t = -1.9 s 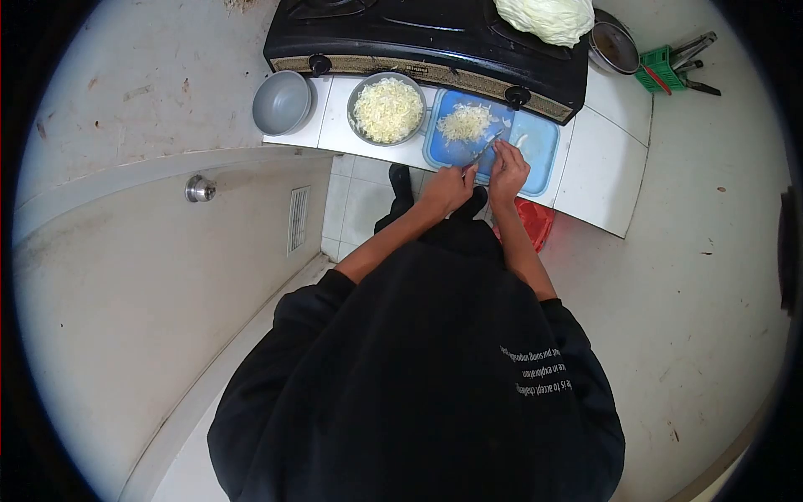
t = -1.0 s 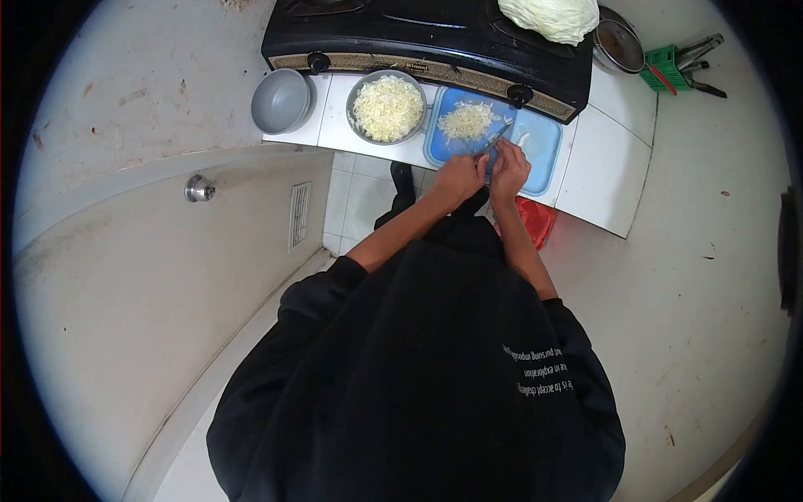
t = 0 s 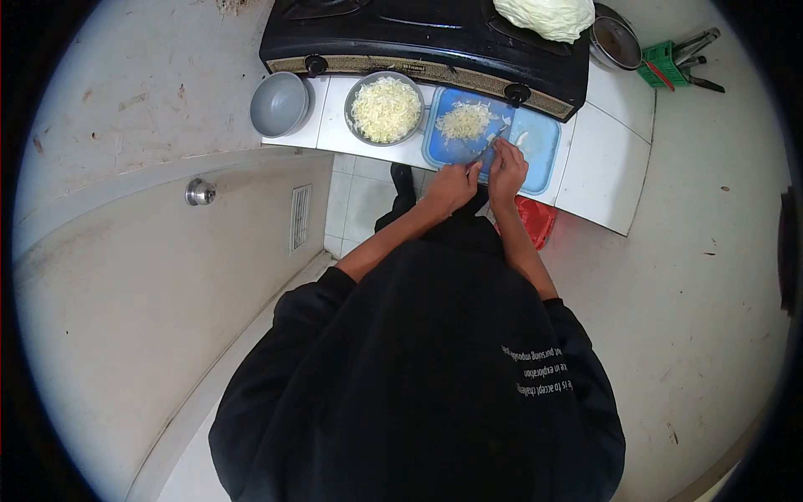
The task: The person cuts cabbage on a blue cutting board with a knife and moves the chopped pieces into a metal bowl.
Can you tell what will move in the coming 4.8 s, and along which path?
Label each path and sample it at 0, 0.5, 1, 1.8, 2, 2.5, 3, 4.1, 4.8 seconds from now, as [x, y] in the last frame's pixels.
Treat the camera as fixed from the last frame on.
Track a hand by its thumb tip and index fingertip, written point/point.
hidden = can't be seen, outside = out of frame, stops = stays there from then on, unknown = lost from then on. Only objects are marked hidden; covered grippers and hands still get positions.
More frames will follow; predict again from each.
left hand: [477, 166]/[467, 175] [479, 162]/[464, 173] [468, 169]/[450, 179] [475, 165]/[465, 174] [476, 165]/[466, 174] [485, 158]/[469, 172] [468, 169]/[455, 181] [480, 159]/[467, 168] [475, 162]/[466, 168]

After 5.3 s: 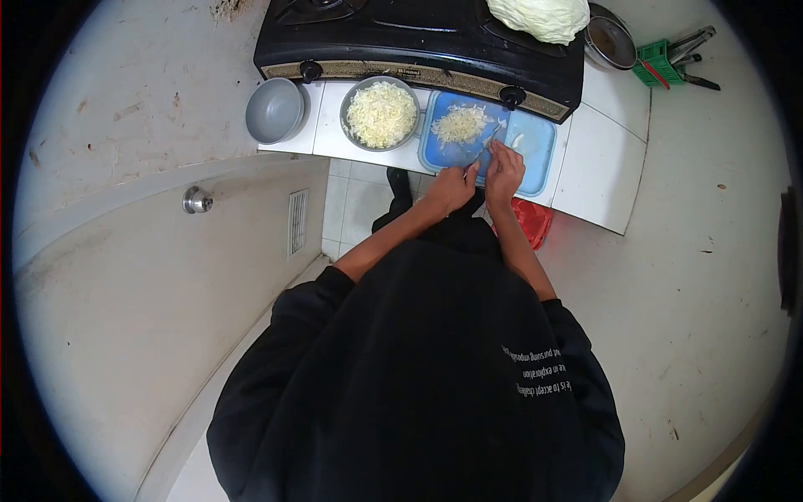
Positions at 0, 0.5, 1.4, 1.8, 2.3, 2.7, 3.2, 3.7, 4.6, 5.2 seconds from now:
left hand: [477, 166]/[470, 175] [467, 173]/[451, 184] [471, 170]/[461, 177] [476, 167]/[462, 177] [466, 171]/[448, 181] [470, 165]/[458, 175] [471, 172]/[457, 180] [480, 162]/[463, 173] [471, 166]/[450, 173] [469, 164]/[453, 174]

